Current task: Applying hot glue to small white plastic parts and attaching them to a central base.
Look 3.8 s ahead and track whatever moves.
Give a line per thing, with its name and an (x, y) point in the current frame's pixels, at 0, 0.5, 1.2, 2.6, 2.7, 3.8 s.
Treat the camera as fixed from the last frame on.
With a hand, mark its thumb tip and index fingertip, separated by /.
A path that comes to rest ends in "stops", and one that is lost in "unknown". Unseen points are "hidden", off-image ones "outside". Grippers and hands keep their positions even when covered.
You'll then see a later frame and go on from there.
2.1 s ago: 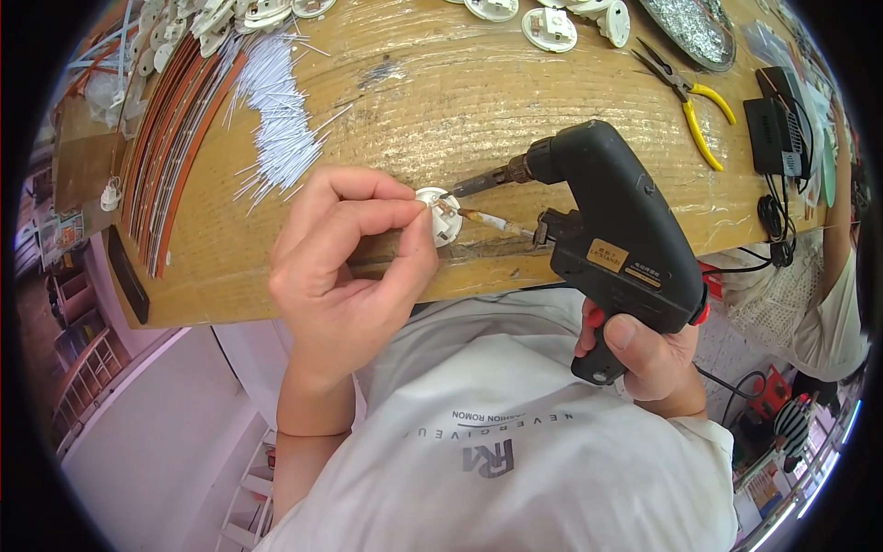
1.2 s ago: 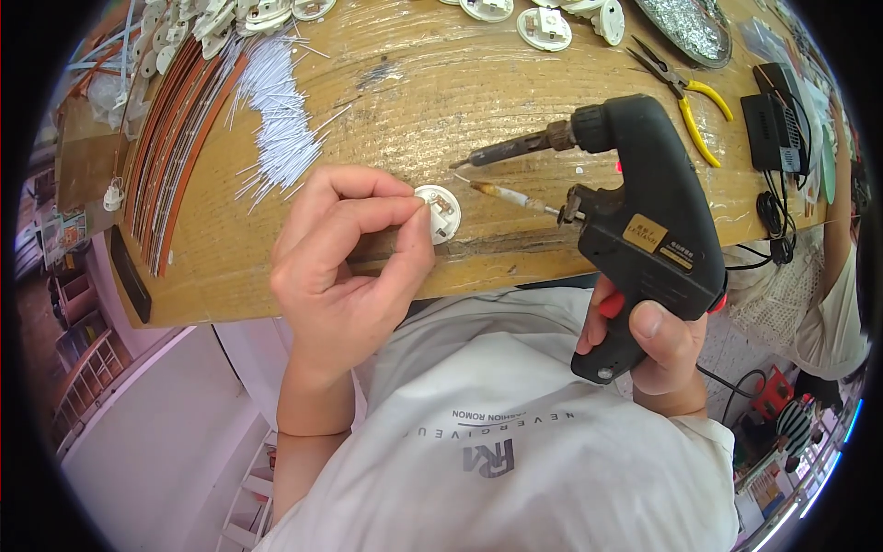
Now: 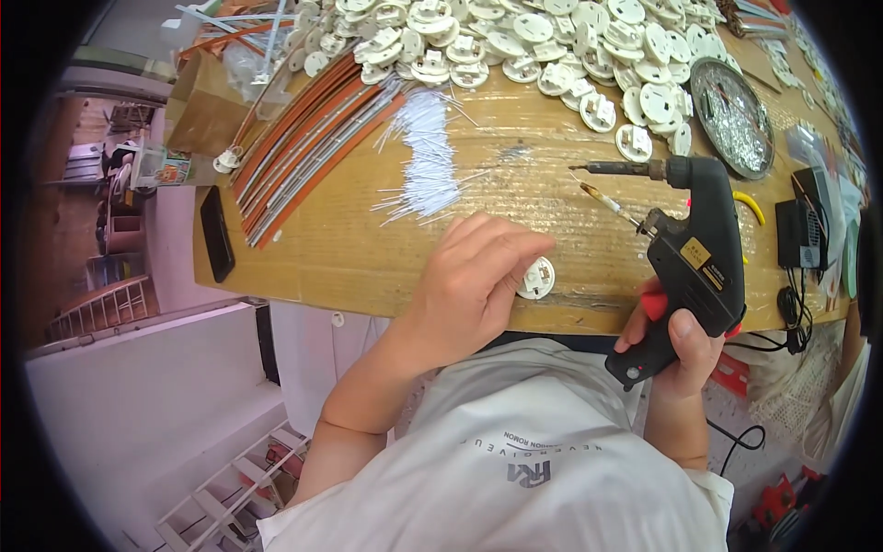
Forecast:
black soldering gun with red trigger: (700, 248) (697, 255) (647, 246) (665, 288) (683, 290) (650, 372)
long gray wire: hidden hidden hidden (504, 353) (498, 353) (493, 325)
left hand: (526, 255)/(544, 243) (347, 150)/(344, 144) (290, 152)/(296, 148) (527, 349)/(531, 341) (523, 342)/(528, 336) (514, 306)/(515, 300)
right hand: (680, 317)/(650, 286) (672, 320)/(644, 277) (620, 307)/(612, 266) (590, 349)/(590, 324) (611, 349)/(606, 322) (634, 394)/(642, 374)

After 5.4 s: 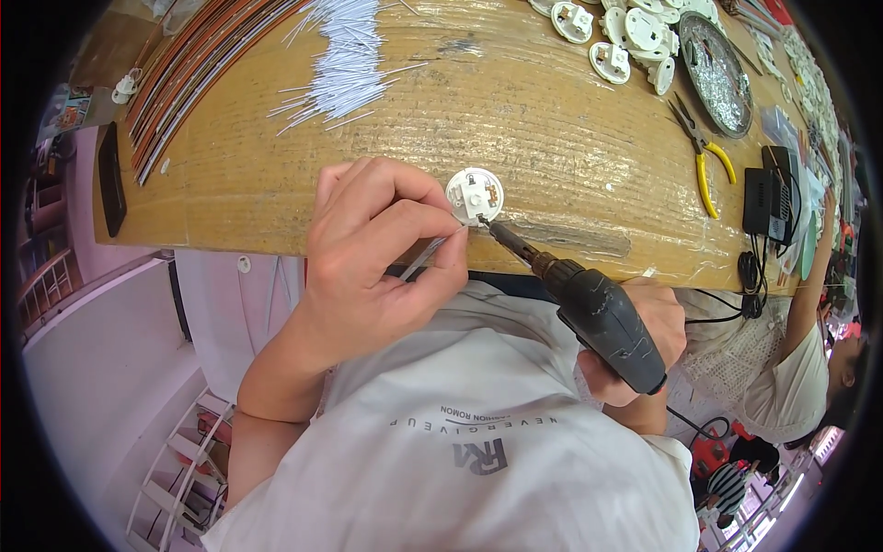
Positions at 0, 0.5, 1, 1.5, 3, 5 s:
black soldering gun with red trigger: (607, 323) (629, 312) (642, 299) (669, 261) (598, 174) (600, 265)
round white plastic base: (475, 196) (475, 196) (471, 197) (471, 198) (512, 204) hidden
long gray wire: hidden hidden (416, 262) (397, 288) hidden hidden
right hand: (587, 351)/(596, 325) (583, 364)/(596, 297) (595, 349)/(603, 321) (602, 389)/(511, 260) (543, 261)/(551, 212) (579, 342)/(573, 321)

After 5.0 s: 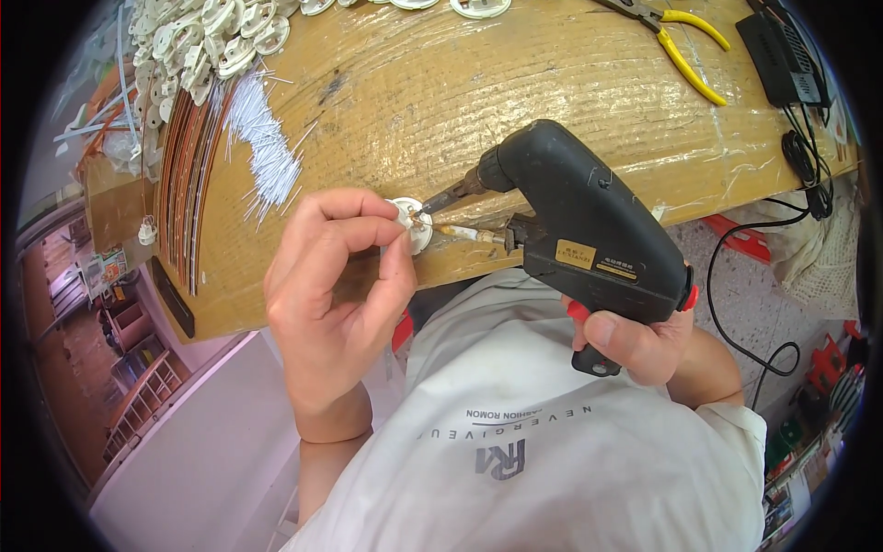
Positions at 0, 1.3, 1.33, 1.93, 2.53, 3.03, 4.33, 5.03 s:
black soldering gun with red trigger: (593, 225) (592, 229) (592, 229) (606, 222) (603, 223) (625, 211) (707, 67) (699, 55)
right hand: (590, 324)/(578, 302) (589, 325)/(579, 307) (589, 325)/(579, 307) (600, 323)/(579, 290) (600, 325)/(574, 293) (612, 324)/(583, 255) (709, 152)/(630, 96) (695, 135)/(612, 94)

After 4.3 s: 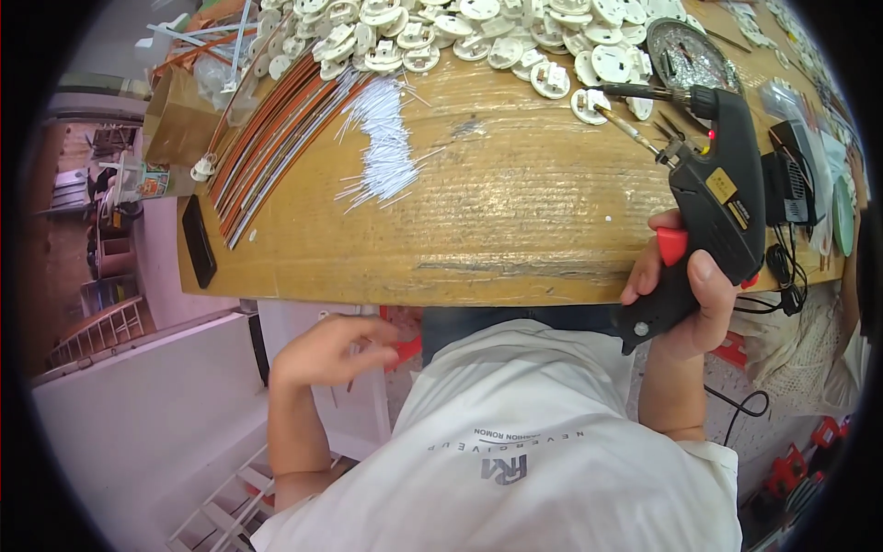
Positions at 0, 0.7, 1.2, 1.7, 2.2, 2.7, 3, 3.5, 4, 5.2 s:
black soldering gun with red trigger: (720, 193) (717, 184) (721, 188) (718, 190) (712, 189) (711, 190) (715, 191) (644, 269) (636, 271) (641, 279)
round white plastic base: hidden (511, 50) (479, 232) (467, 239) (475, 241) stops
left hand: (385, 356)/(387, 334) (499, 60)/(508, 40) (471, 251)/(488, 208) (463, 264)/(469, 220) (468, 256)/(460, 217) (428, 149)/(421, 147) (433, 148)/(432, 146) (446, 246)/(447, 238) (445, 244)/(446, 233) unknown
right hand: (709, 247)/(666, 203) (702, 235)/(654, 199) (703, 241)/(655, 204) (699, 246)/(657, 207) (692, 247)/(657, 204) (690, 250)/(662, 200) (692, 255)/(660, 204) (612, 342)/(608, 316) (606, 345)/(608, 332) (611, 357)/(613, 329)

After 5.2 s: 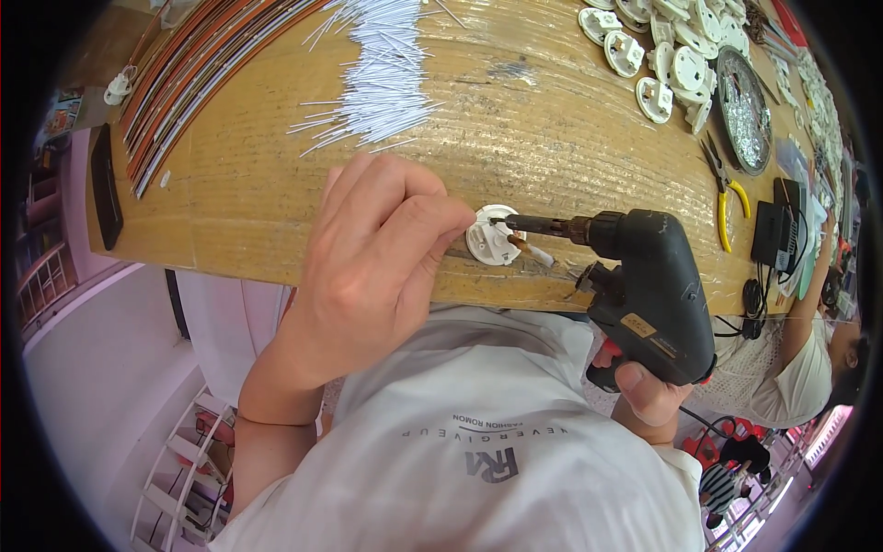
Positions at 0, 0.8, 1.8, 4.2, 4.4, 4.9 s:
black soldering gun with red trigger: (654, 297) (653, 309) (650, 313) (680, 293) (686, 288) (661, 242)
short white wire: hidden (483, 217) hidden (486, 217) (485, 217) (458, 223)
right hand: (613, 372)/(614, 340) (614, 383)/(617, 338) (614, 389)/(622, 336) (625, 370)/(626, 336) (630, 370)/(641, 287) (609, 357)/(565, 256)

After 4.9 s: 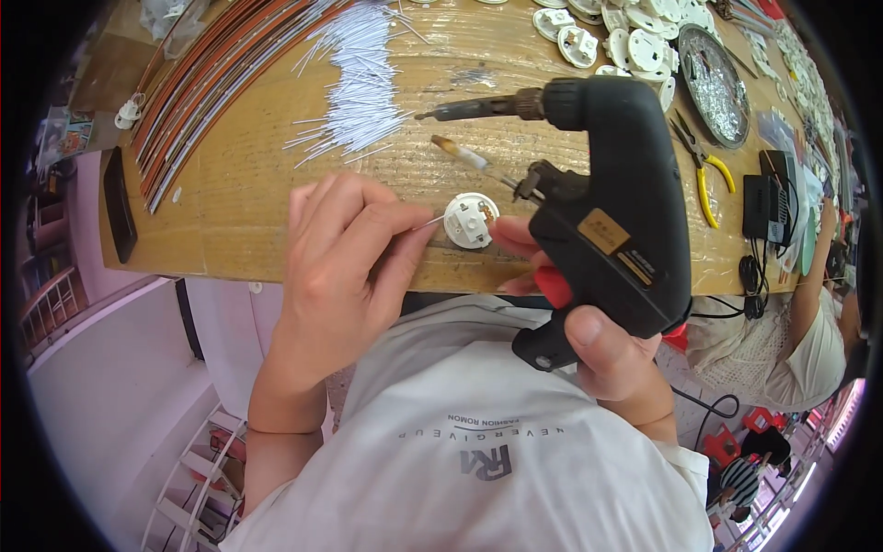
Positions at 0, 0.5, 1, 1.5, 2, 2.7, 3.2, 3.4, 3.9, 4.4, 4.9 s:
black soldering gun with red trigger: (624, 214) (647, 217) (595, 192) (621, 200) (631, 203) (656, 226) (628, 263) (621, 265) (619, 267) (619, 268) (655, 261)
short white wire: (435, 219) (478, 215) hidden hidden hidden hidden hidden hidden hidden hidden hidden
left hand: (416, 234)/(419, 218) (456, 232)/(463, 216) (455, 225)/(453, 213) (452, 219)/(451, 216) (453, 220)/(455, 219) (455, 220)/(455, 220) (458, 225)/(460, 220) stops
right hand: (577, 326)/(538, 241) (597, 321)/(534, 209) (560, 300)/(527, 197) (578, 287)/(531, 215) (595, 284)/(548, 213) (622, 312)/(569, 236) (599, 356)/(594, 277) (595, 358)/(595, 272) (596, 349)/(591, 329) (596, 351)/(590, 329) (624, 347)/(598, 288)

